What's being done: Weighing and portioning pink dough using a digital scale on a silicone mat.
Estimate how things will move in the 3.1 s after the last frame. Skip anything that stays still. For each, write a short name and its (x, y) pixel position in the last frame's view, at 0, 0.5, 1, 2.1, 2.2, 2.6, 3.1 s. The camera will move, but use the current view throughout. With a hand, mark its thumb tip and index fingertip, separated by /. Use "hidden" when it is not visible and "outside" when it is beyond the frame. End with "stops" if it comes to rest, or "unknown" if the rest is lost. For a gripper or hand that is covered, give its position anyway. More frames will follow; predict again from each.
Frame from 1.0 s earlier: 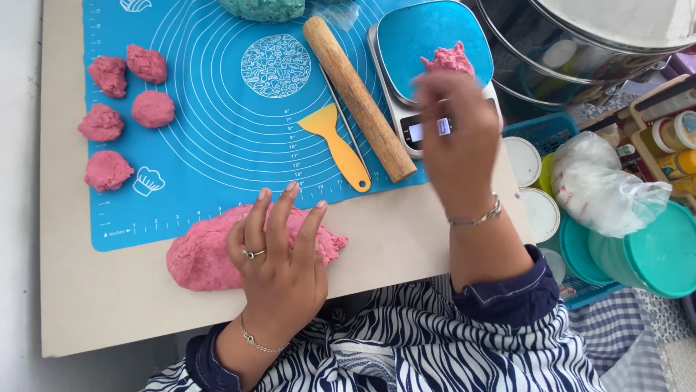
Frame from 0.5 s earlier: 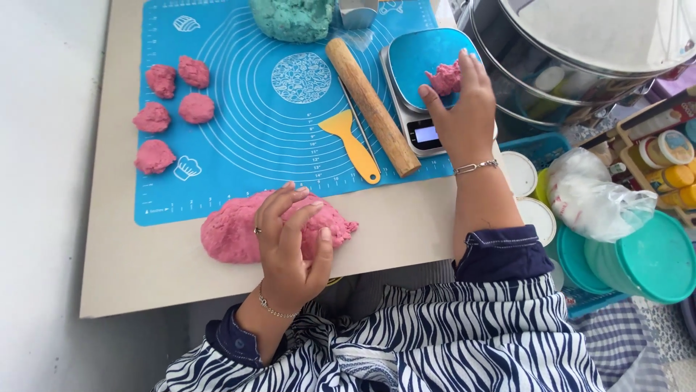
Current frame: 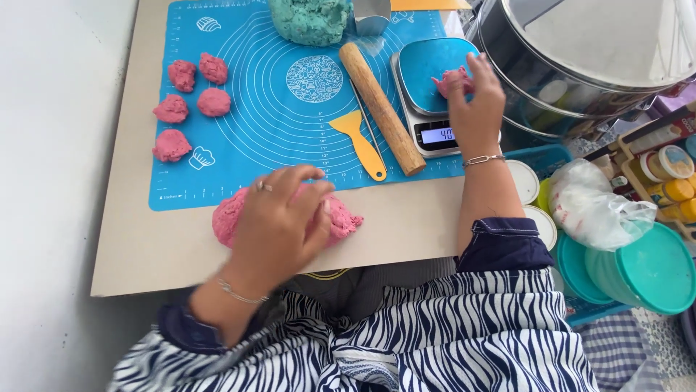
left hand: (324, 203)/(330, 188) (310, 228)/(328, 195) (294, 217)/(319, 187) (292, 212)/(318, 187) stops
right hand: (453, 73)/(469, 55) (461, 82)/(468, 71) (464, 86)/(470, 77) (480, 55)/(485, 59) (457, 73)/(473, 68) (464, 81)/(471, 74) (465, 83)/(479, 71)

